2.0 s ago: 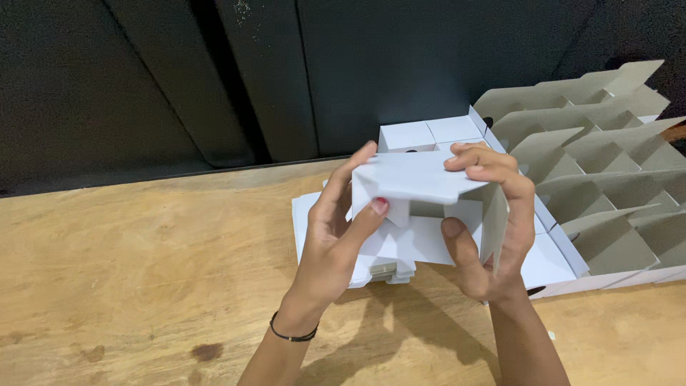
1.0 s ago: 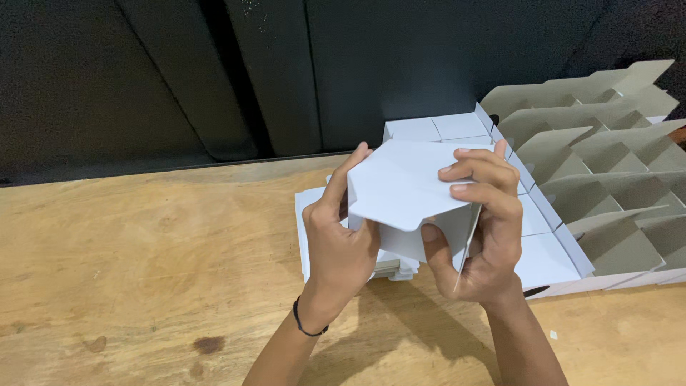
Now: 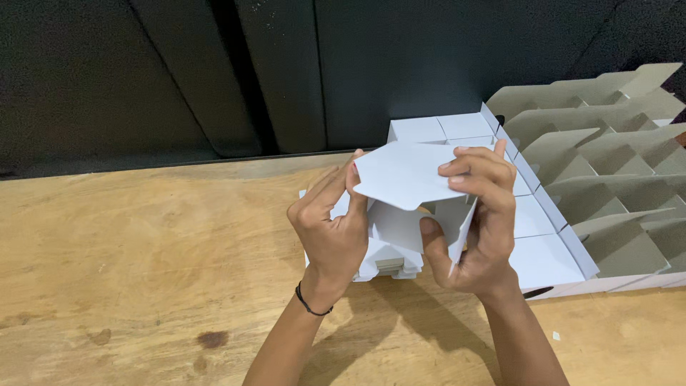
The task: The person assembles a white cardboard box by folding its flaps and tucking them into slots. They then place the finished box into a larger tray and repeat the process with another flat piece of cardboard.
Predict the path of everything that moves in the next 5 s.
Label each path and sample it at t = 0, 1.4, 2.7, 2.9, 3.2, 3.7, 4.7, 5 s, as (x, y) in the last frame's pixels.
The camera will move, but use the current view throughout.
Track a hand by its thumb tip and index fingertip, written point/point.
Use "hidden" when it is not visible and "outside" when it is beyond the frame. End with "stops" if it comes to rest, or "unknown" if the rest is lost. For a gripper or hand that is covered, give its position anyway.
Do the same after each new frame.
white cardboard box with round hole: (418, 195) (450, 178) (409, 194) (415, 194) (413, 196) (429, 204) (382, 185) (378, 182)
left hand: (357, 168)/(365, 152) (379, 178)/(395, 164) (398, 205)/(414, 174) (410, 209)/(432, 186) (401, 207)/(416, 179) (416, 213)/(435, 189) (361, 180)/(376, 162) (354, 177)/(367, 159)
right hand: (430, 220)/(456, 190) (464, 192)/(512, 159) (434, 189)/(465, 142) (432, 189)/(447, 145) (457, 174)/(443, 145) (475, 166)/(459, 147) (429, 189)/(421, 164) (431, 195)/(403, 179)

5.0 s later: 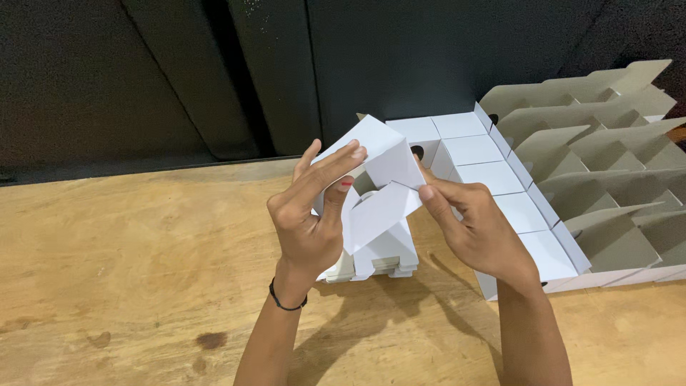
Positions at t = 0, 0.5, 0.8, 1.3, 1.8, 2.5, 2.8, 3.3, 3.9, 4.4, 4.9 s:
white cardboard box with round hole: (370, 180) (360, 182) (371, 204) (390, 204) (405, 152) (389, 160) (380, 173) (378, 175) (394, 183) (390, 186) (385, 183)
left hand: (346, 176)/(358, 158) (331, 176)/(345, 163) (343, 178)/(358, 181) (375, 288)/(359, 140) (363, 177)/(305, 161) (365, 183)/(373, 168) (355, 170)/(376, 161) (363, 172)/(379, 165) (386, 191)/(397, 178) (371, 184)/(391, 184) (370, 184)/(386, 189)
right hand: (423, 192)/(395, 177) (414, 198)/(402, 174) (401, 261)/(413, 157) (410, 260)/(435, 157) (396, 224)/(476, 131) (422, 230)/(443, 172) (392, 216)/(427, 175) (448, 220)/(399, 174) (407, 211)/(410, 185) (405, 217)/(409, 197) (403, 203)/(411, 185)

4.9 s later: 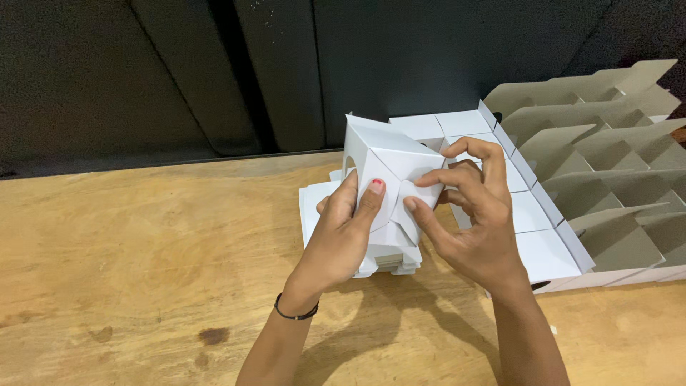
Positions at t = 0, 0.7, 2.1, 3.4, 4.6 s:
white cardboard box with round hole: (391, 180) (397, 180) (406, 179) (385, 144) (350, 128)
left hand: (377, 181)/(392, 187) (387, 184)/(403, 157) (394, 192)/(407, 179) (417, 187)/(407, 173) (359, 168)/(359, 151)
right hand: (409, 200)/(418, 183) (430, 205)/(428, 133) (411, 197)/(439, 150) (442, 168)/(427, 136) (410, 191)/(411, 167)

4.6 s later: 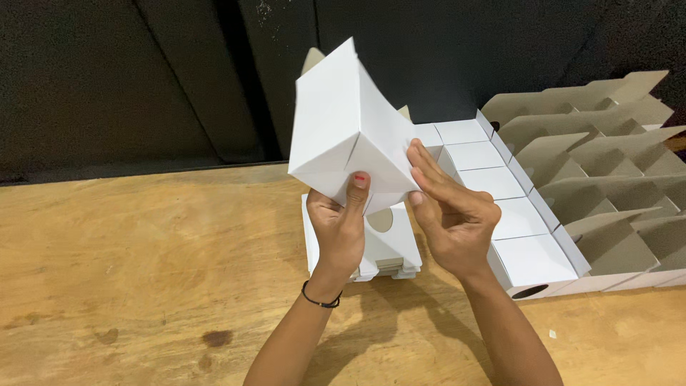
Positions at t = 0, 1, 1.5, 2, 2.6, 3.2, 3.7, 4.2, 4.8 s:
white cardboard box with round hole: (352, 134) (429, 179) (383, 178) (373, 215) (374, 204) (375, 221) (398, 226) (414, 217) (416, 218)
left hand: (360, 172)/(359, 156) (401, 212)/(395, 224) (376, 240)/(303, 122) (370, 282)/(293, 118) (382, 231)/(285, 114) (370, 205)/(282, 111) (390, 216)/(288, 128) (410, 216)/(393, 230) (413, 219)/(397, 234)
right hand: (407, 193)/(408, 170) (465, 232)/(439, 169) (428, 257)/(456, 157) (425, 297)/(421, 164) (413, 220)/(441, 176) (372, 258)/(370, 226) (393, 237)/(387, 221) (415, 239)/(424, 213) (420, 222)/(422, 226)

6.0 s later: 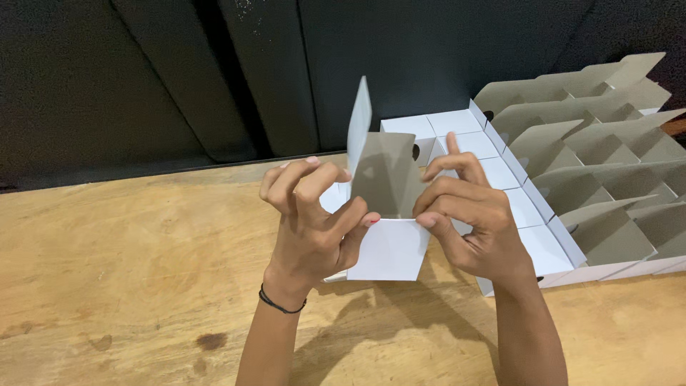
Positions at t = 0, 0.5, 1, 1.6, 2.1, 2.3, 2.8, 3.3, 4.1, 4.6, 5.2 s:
white cardboard box with round hole: (388, 211) (382, 213) (412, 179) (379, 202) (380, 232) (360, 243) (373, 245) (404, 205) (401, 207) (417, 219) (380, 170)
left hand: (367, 217)/(356, 214) (378, 222)/(353, 222) (435, 256)/(362, 149) (312, 240)/(296, 126) (304, 248)/(345, 138) (284, 234)/(341, 135) (320, 212)/(354, 128) (399, 219)/(401, 224) (392, 236)/(385, 239) (401, 252)/(395, 208) (394, 226)/(345, 145)
right hand: (420, 213)/(425, 232) (410, 222)/(423, 239) (418, 197)/(425, 202) (550, 229)/(559, 177) (455, 275)/(442, 212) (450, 253)/(412, 232) (440, 279)/(410, 270) (422, 214)/(417, 220) (430, 249)/(448, 228) (450, 243)/(464, 218) (440, 215)/(433, 182)

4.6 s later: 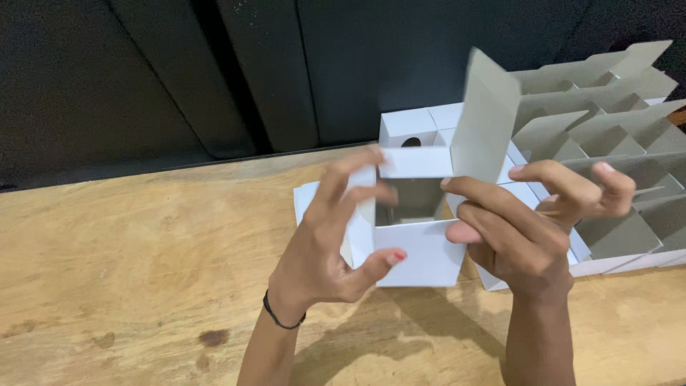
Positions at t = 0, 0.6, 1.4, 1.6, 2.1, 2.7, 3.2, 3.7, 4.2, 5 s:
white cardboard box with round hole: (418, 214) (379, 165) (394, 177) (410, 191) (418, 196) (417, 177) (410, 260) (413, 291) (417, 314) (388, 278)
left hand: (401, 249)/(395, 204) (395, 222)/(343, 140) (406, 230)/(405, 172) (419, 251)/(438, 187) (414, 255)/(445, 192) (435, 233)/(398, 150) (375, 195)/(355, 147) (379, 197)/(389, 184) (373, 213)/(388, 211) (386, 206)/(392, 212)
right hand: (451, 239)/(466, 213) (441, 210)/(434, 177) (453, 240)/(430, 200) (448, 190)/(450, 168) (459, 188)/(437, 160) (525, 139)/(539, 142) (443, 190)/(441, 174) (431, 201)/(428, 189) (425, 210)/(416, 211) (399, 214)/(398, 209)

